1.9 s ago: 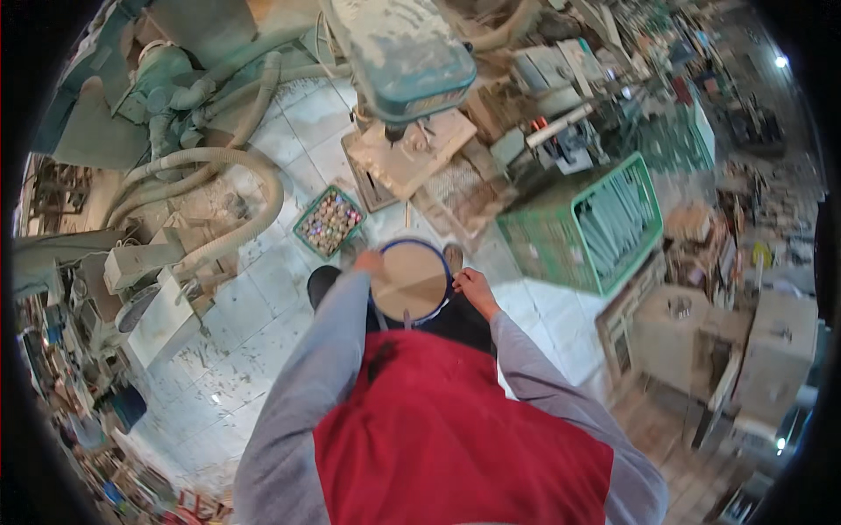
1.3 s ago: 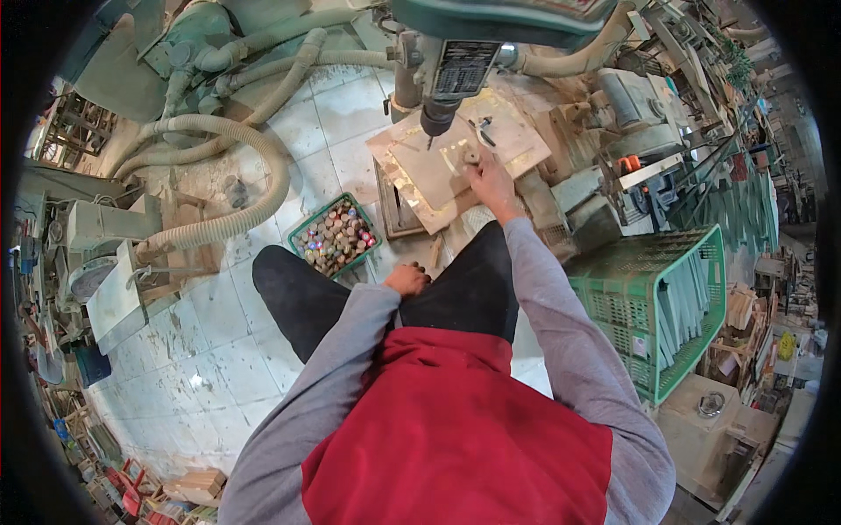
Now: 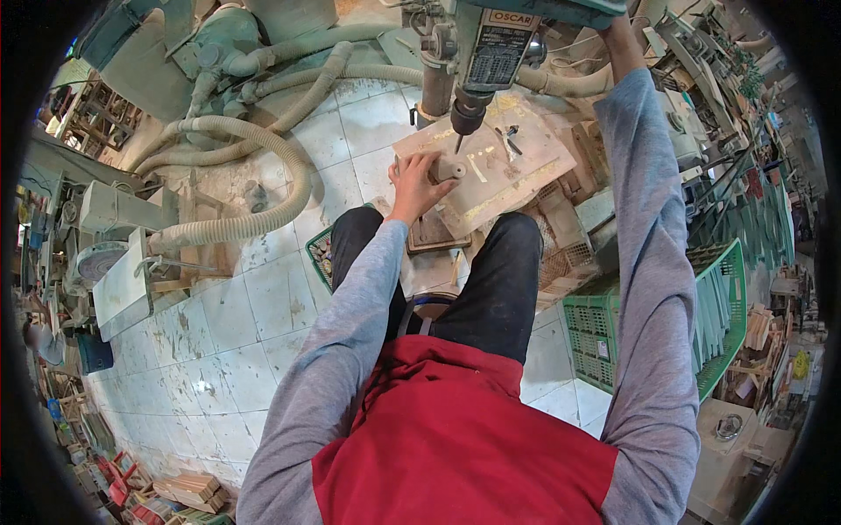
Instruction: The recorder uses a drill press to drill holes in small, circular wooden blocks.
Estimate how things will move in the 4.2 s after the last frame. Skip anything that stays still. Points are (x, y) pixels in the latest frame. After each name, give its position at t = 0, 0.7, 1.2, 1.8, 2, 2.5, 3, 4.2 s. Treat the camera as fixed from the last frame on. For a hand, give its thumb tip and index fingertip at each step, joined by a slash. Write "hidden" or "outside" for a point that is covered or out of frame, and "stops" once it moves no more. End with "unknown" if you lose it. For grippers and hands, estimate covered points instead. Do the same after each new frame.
drill press feed lever: hidden hidden hidden hidden hidden hidden (592, 35) (591, 81)
left hand: (454, 185)/(440, 155) (329, 191)/(324, 184) (459, 177)/(451, 151) (461, 171)/(451, 152) stops
right hand: outside outside outside outside outside outside (639, 6)/outside (626, 78)/(608, 81)

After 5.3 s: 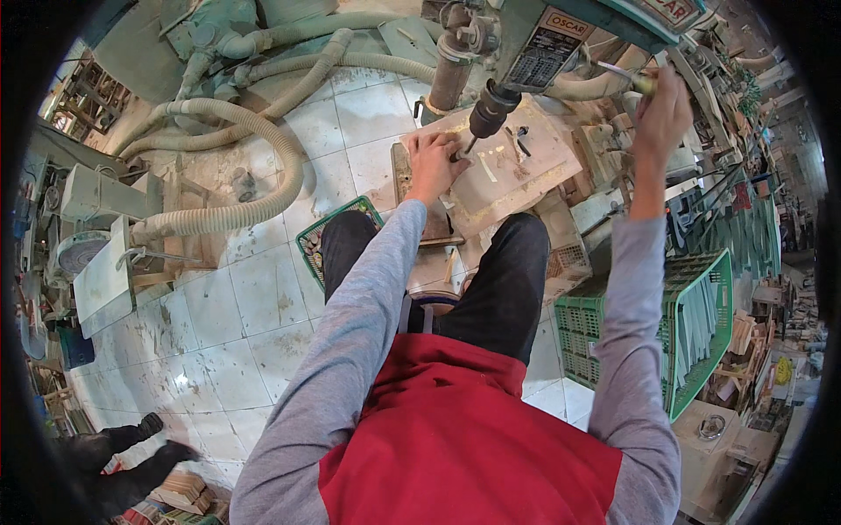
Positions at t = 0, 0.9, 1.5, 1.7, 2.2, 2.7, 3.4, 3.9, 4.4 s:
round wooden block with green face: (459, 155) (402, 176) (396, 207) (419, 231) (430, 241) (572, 237) hidden hidden hidden
left hand: (469, 164)/(461, 147) (410, 190)/(395, 159) (390, 209)/(400, 193) (407, 224)/(422, 222) (418, 233)/(443, 232) (447, 268)/(451, 255) (410, 305)/(411, 287) (418, 307)/(408, 297) (413, 323)/(402, 312)
right hand: (660, 70)/(643, 71) (636, 1)/outside (624, 118)/(603, 113) (592, 147)/(571, 147) (505, 191)/(495, 185) (565, 249)/(563, 242) (515, 271)/(514, 272) (561, 281)/(554, 277) (395, 301)/(401, 288)

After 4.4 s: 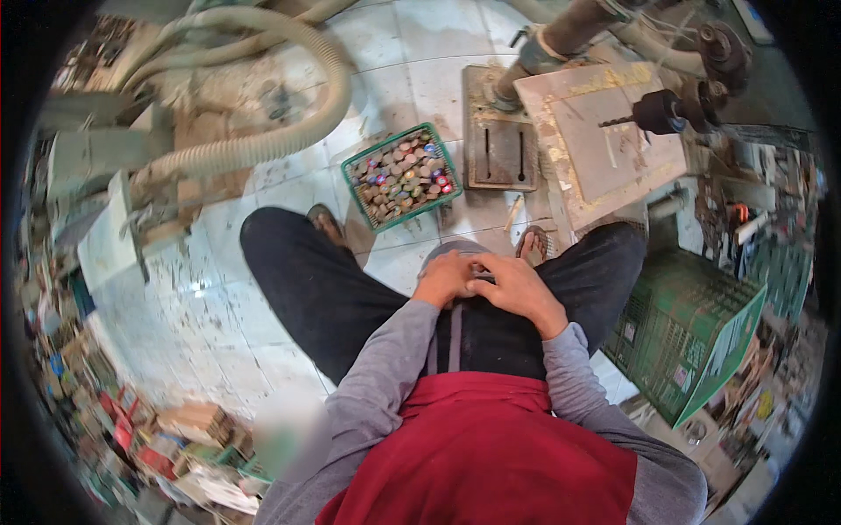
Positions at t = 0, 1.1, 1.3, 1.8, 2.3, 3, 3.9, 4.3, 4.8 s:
left hand: (478, 289)/(465, 270) (385, 289)/(369, 281) (380, 278)/(371, 272) (390, 269)/(377, 257) (391, 263)/(381, 252) (392, 254)/(383, 247) stops
right hand: (475, 278)/(480, 259) (376, 284)/(392, 277) (377, 270)/(387, 261) (379, 243)/(379, 236) (374, 230)/(378, 222) (371, 221)/(380, 213) stops

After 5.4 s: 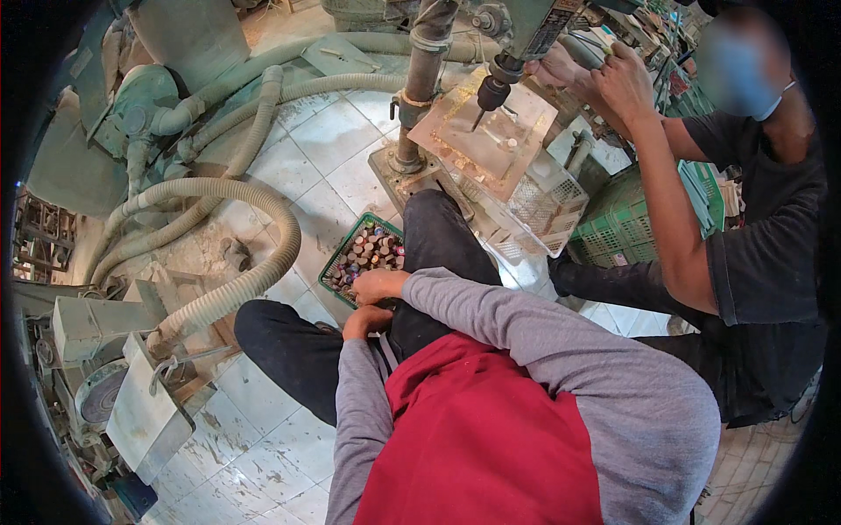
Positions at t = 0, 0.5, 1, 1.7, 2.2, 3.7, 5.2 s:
left hand: (394, 318)/(385, 325) (393, 317)/(386, 324) (394, 318)/(385, 325) (394, 317)/(387, 324) (394, 316)/(387, 322) (390, 316)/(386, 320) (283, 227)/(277, 222)
right hand: (361, 300)/(365, 296) (364, 299)/(364, 294) (364, 298)/(363, 295) (363, 297)/(362, 294) (364, 298)/(362, 294) (360, 304)/(362, 294) (369, 261)/(371, 259)

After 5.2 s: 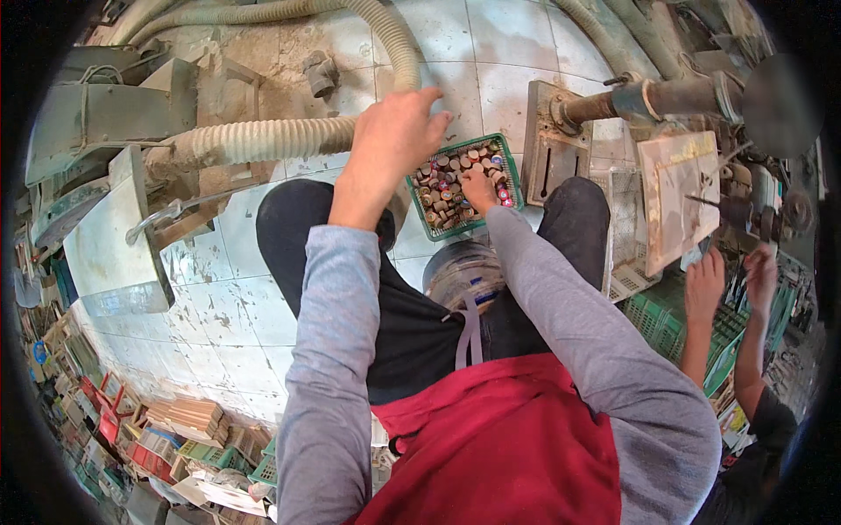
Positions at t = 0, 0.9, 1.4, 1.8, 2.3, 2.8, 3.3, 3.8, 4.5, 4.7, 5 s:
round wooden block: hidden hidden hidden hidden hidden hidden (503, 184) (574, 142) (655, 203) (652, 184) (653, 181)
left hand: (446, 115)/(436, 97) (439, 127)/(428, 111) (443, 124)/(430, 108) (439, 125)/(426, 109) (439, 131)/(427, 113) (442, 130)/(433, 113) (454, 131)/(442, 111) (573, 151)/(589, 118) (658, 223)/(663, 201) (654, 200)/(660, 180) (652, 196)/(658, 174)
right hand: (464, 178)/(466, 175) (463, 179)/(464, 167) (475, 170)/(481, 164) (500, 198)/(502, 198) (497, 194)/(502, 192) (498, 184)/(505, 176) (500, 185)/(507, 183) (584, 145)/(573, 141) (679, 235)/(666, 231) (748, 260)/(739, 246) unknown

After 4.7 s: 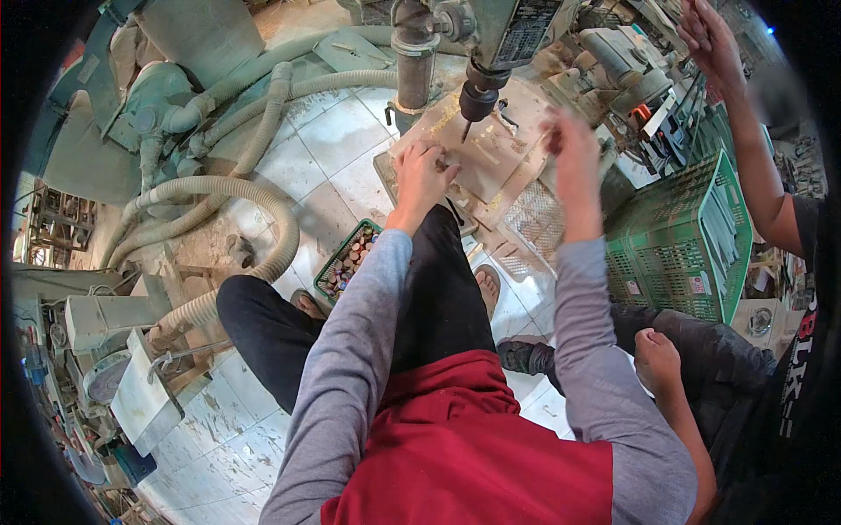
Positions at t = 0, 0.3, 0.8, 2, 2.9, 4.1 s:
round wooden block: (442, 161) (448, 157) (455, 151) stops
left hand: (455, 170)/(446, 152) (459, 168)/(449, 148) (464, 163)/(453, 144) (471, 156)/(458, 142) (470, 157)/(457, 142) (464, 159)/(455, 143)
right hand: (562, 112)/(545, 115) outside outside outside (650, 12)/(636, 17) (655, 12)/(640, 10)

